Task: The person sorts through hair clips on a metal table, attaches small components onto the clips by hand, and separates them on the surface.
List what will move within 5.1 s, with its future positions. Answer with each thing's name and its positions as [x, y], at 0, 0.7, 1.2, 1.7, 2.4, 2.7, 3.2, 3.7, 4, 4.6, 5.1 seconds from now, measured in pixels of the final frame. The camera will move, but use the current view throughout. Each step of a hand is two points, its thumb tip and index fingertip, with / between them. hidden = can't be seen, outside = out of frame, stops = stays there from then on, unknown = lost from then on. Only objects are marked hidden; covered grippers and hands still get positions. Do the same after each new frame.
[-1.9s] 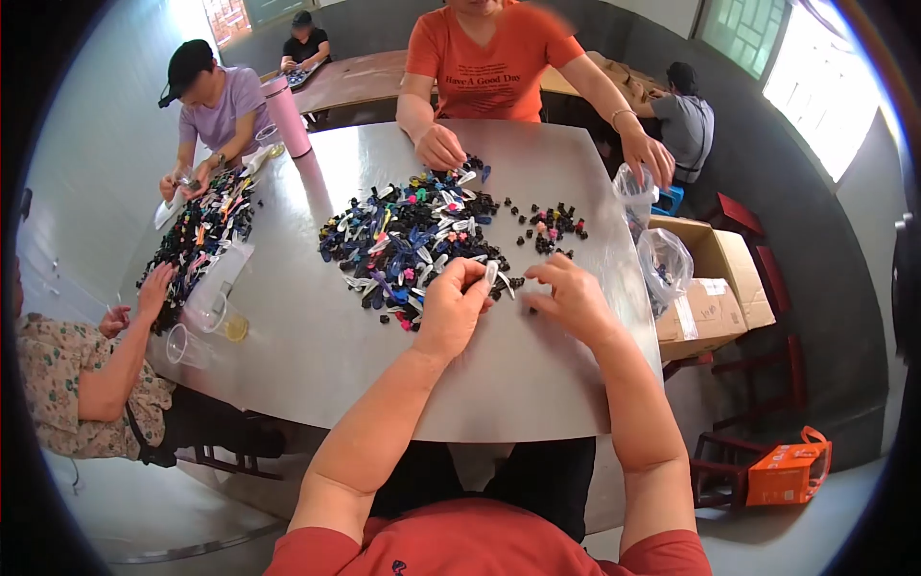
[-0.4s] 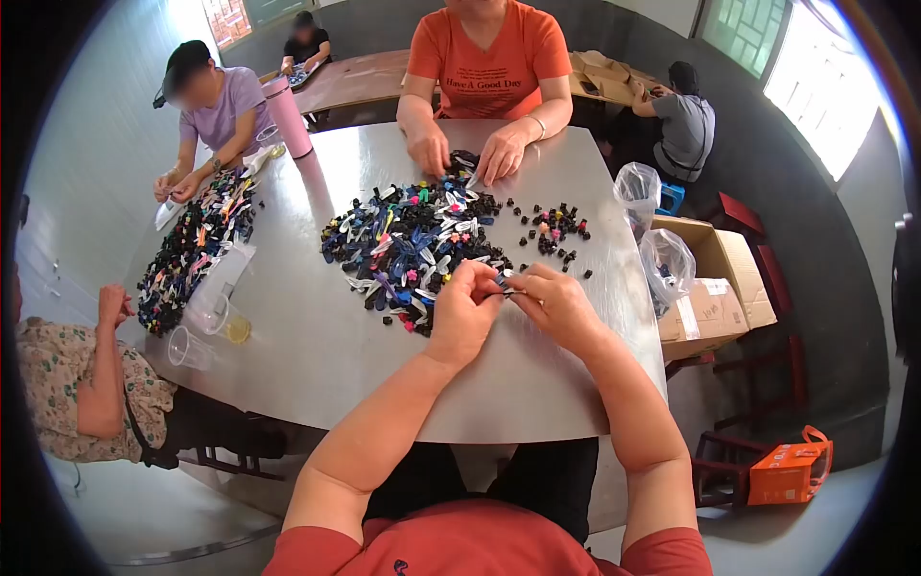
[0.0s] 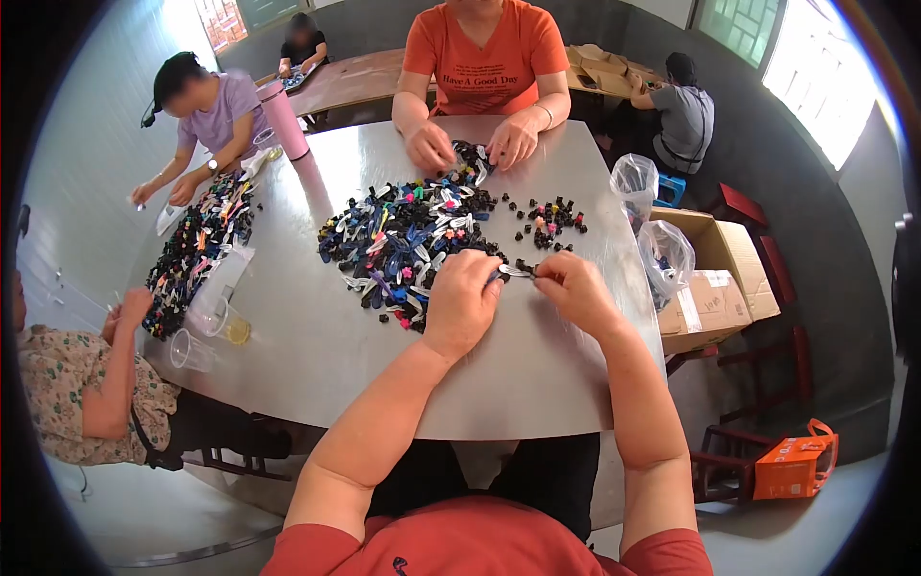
gray hair clip: hidden hidden [485, 259] [510, 279] hidden hidden hidden hidden hidden hidden hidden
left hand: [500, 288]/[499, 266] [501, 300]/[501, 298] [475, 264]/[475, 264] [505, 287]/[498, 280] [487, 281]/[487, 290] unknown
right hand: [536, 289]/[535, 283] [645, 240]/[643, 235] [520, 273]/[519, 260] [522, 273]/[521, 272] [609, 233]/[609, 232] [676, 230]/[680, 235] [490, 290]/[486, 279] [497, 287]/[498, 282] [495, 287]/[500, 284] [499, 287]/[504, 284] [502, 283]/[507, 283]

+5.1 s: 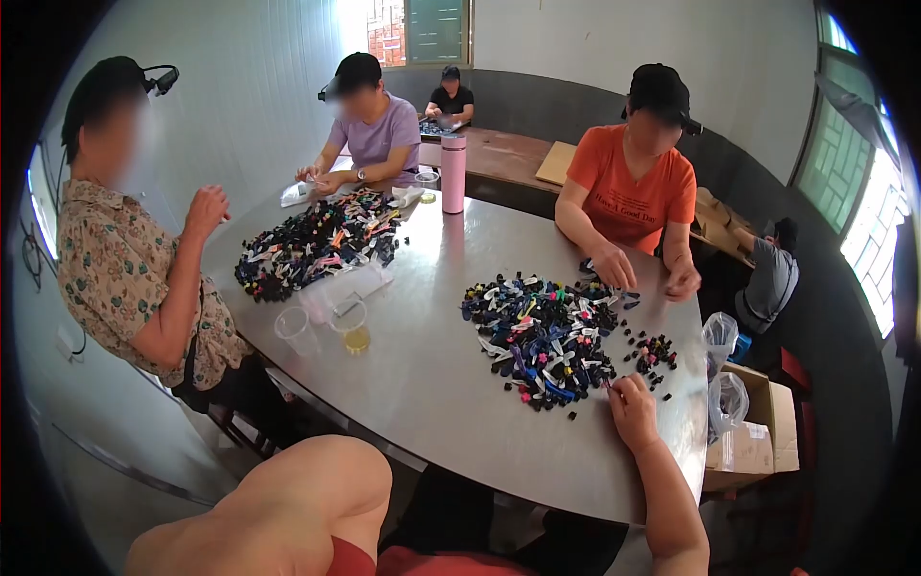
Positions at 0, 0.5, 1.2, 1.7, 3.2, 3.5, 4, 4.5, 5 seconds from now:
bright blue hair clip: [560, 392] [560, 392] [560, 392] [560, 392] [560, 392] [584, 393] [606, 403] [600, 405] [623, 405]
right hand: [614, 390]/[617, 391] [613, 390]/[618, 390] [614, 389]/[618, 387] [741, 382]/[740, 386] [579, 435]/[578, 429] [615, 400]/[610, 392] [679, 392]/[676, 381] [676, 396]/[676, 392] [609, 401]/[608, 396]

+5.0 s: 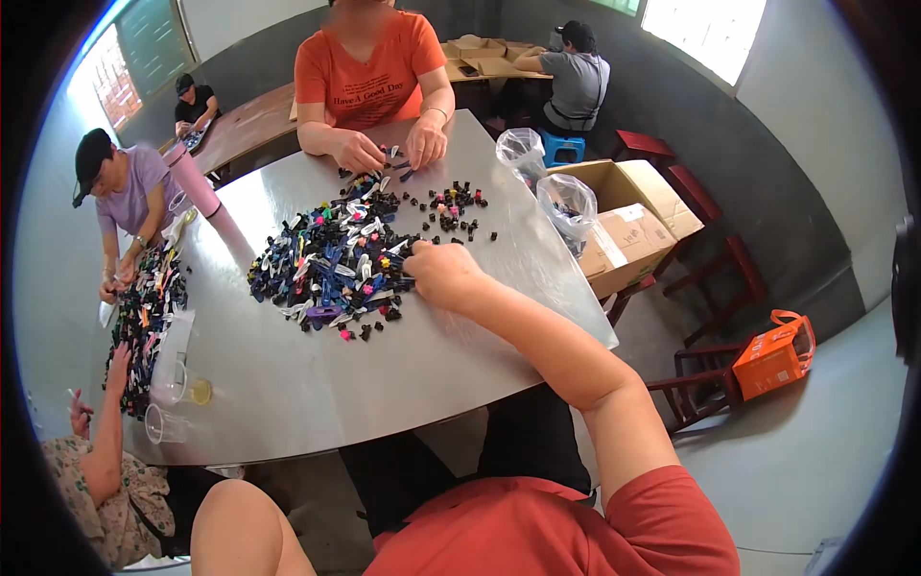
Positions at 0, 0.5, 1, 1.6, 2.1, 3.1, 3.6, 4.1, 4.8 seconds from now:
bright blue hair clip: [439, 277] [465, 262] [462, 265] [438, 259] [445, 224] hidden hidden hidden hidden
right hand: [424, 281]/[422, 277] [472, 254]/[470, 252] [554, 193]/[557, 187] [457, 262]/[454, 260] [455, 228]/[454, 224] [434, 234]/[432, 231] [435, 221]/[434, 220] [554, 186]/[554, 183] [415, 211]/[433, 176]

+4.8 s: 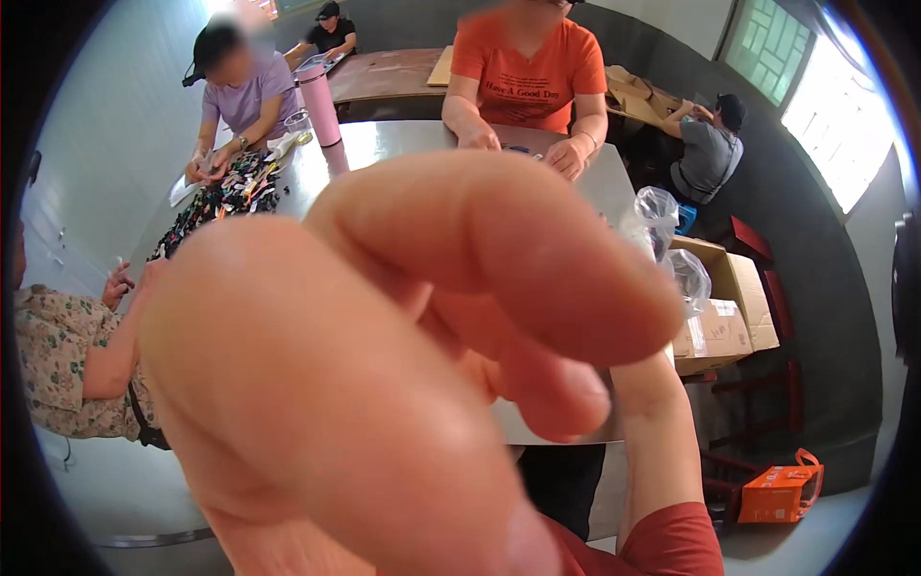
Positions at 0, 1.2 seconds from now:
left hand: outside/[173, 557] [551, 338]/[537, 270]
right hand: [547, 232]/[574, 204] [556, 299]/[554, 276]

